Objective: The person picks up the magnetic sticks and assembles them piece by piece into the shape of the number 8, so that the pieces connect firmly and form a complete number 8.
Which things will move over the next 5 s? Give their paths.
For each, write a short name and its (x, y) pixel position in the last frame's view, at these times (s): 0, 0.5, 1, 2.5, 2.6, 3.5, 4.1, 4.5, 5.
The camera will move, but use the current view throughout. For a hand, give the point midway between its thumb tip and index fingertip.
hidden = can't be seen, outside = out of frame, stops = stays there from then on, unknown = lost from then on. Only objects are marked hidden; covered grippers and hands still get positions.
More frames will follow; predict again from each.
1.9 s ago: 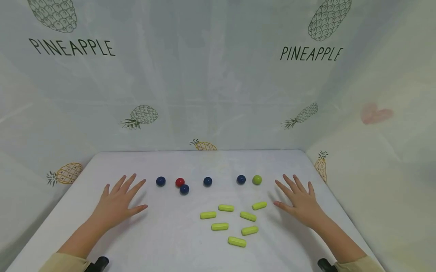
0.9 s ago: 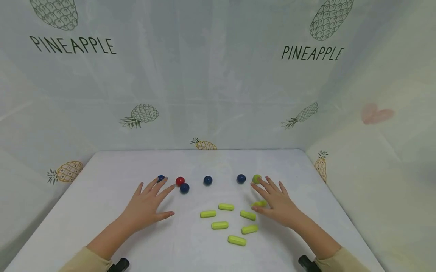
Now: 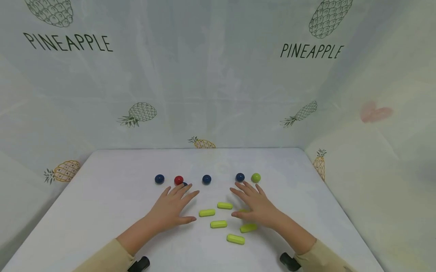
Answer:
yellow-green magnetic stick: (207, 213) (207, 213) (207, 213) (192, 208) (190, 208) (169, 199) (163, 196) stops
left hand: (196, 208) (204, 213) (204, 217) (190, 214) (188, 213) (165, 205) (160, 202) stops
right hand: (232, 204) (224, 208) (219, 212) (208, 206) (207, 205) (187, 195) (180, 192) stops

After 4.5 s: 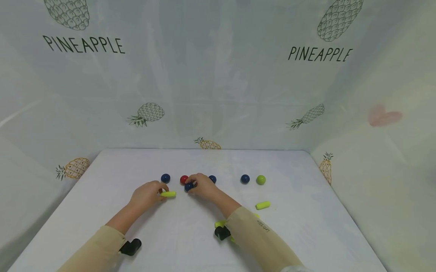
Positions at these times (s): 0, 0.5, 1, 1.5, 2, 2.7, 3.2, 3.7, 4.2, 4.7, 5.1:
yellow-green magnetic stick: (168, 194) (169, 194) (173, 195) (178, 195) (183, 196) stops
dark blue magnetic ball: (189, 187) (192, 189) (195, 193) stops
dark blue magnetic ball: (166, 178) (166, 178) (166, 178) (166, 178) (166, 178) (166, 178) (166, 178) (166, 178) (165, 178) (167, 182) (167, 188)
left hand: (165, 200) (166, 200) (170, 201) (176, 201) (180, 201) (175, 198) (168, 186) (167, 183) (166, 183) (168, 187) (168, 192)
right hand: (186, 191) (188, 194) (191, 199) stops

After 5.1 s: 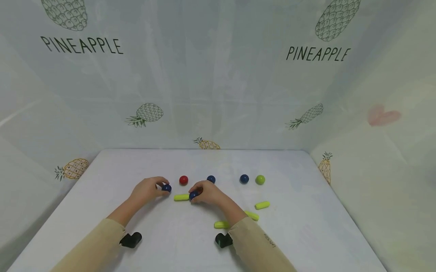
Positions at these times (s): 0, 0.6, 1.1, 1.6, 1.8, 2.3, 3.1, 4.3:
right hand: (189, 201) (190, 200) (190, 200) (189, 200) (189, 200) (199, 202) (217, 220) (215, 224)

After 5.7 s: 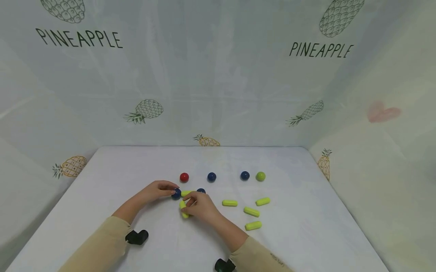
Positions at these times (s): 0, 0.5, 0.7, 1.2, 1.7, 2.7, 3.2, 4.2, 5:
yellow-green magnetic stick: (184, 209) (177, 210) (176, 208) stops
right hand: (181, 210) (174, 210) (175, 208) (174, 208) (173, 207) (181, 194) (184, 184) (182, 178) (182, 176)

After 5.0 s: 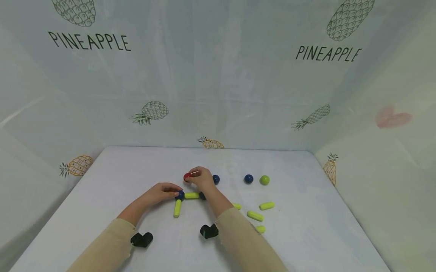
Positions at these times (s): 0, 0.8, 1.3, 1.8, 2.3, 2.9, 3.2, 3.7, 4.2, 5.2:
red magnetic ball: (188, 178) (191, 183) (188, 190) (187, 199) (184, 208) (180, 217) (180, 219) (177, 221) stops
right hand: (186, 177) (190, 183) (186, 190) (183, 202) (181, 210) (178, 220) (176, 223) (174, 223) (173, 224) (192, 213)

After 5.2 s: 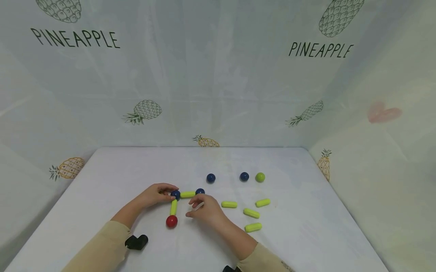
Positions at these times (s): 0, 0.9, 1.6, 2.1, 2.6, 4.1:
yellow-green magnetic stick: (229, 204) hidden (228, 203) (228, 203) (226, 204) (198, 214)
right hand: (187, 213) (213, 207) (225, 207) (227, 208) (225, 208) (195, 220)

